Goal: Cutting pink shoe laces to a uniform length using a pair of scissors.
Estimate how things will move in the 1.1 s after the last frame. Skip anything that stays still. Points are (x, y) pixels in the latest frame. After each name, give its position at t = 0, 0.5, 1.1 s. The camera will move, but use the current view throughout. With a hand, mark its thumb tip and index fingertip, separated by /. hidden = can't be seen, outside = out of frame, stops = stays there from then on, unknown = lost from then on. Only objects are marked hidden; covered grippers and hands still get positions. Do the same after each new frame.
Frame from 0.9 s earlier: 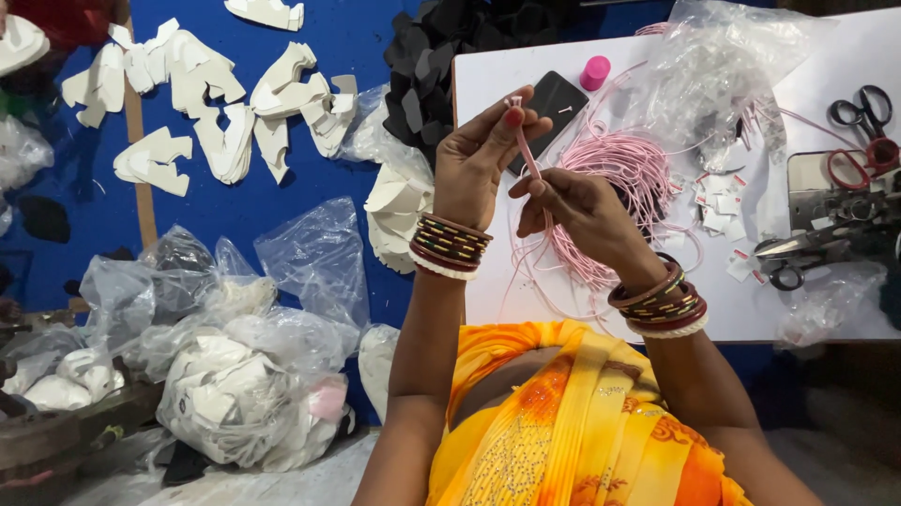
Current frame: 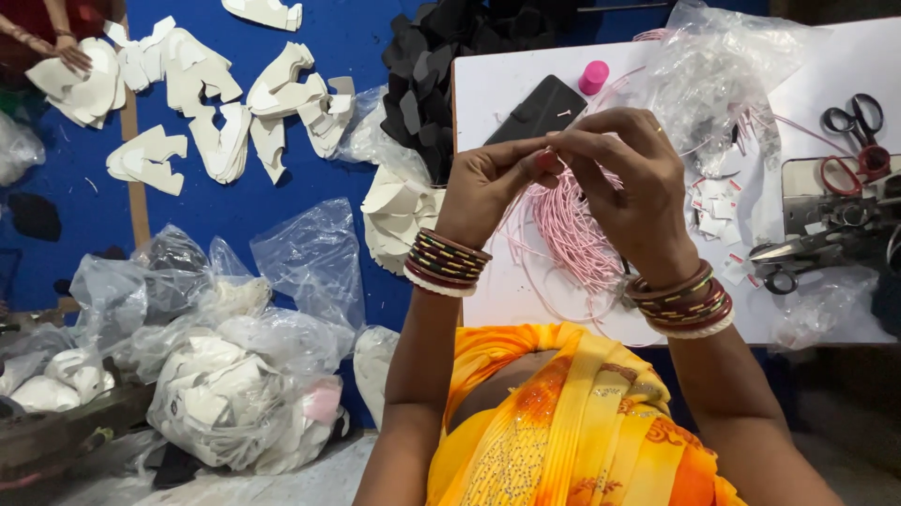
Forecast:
small bunch of pink shoelaces: (550, 159) (549, 160) (531, 152)
left hand: (542, 159)/(555, 139) (544, 156)/(556, 136) (528, 82)/(541, 58)
right hand: (570, 155)/(559, 133) (567, 147)/(564, 135) (529, 130)/(510, 134)

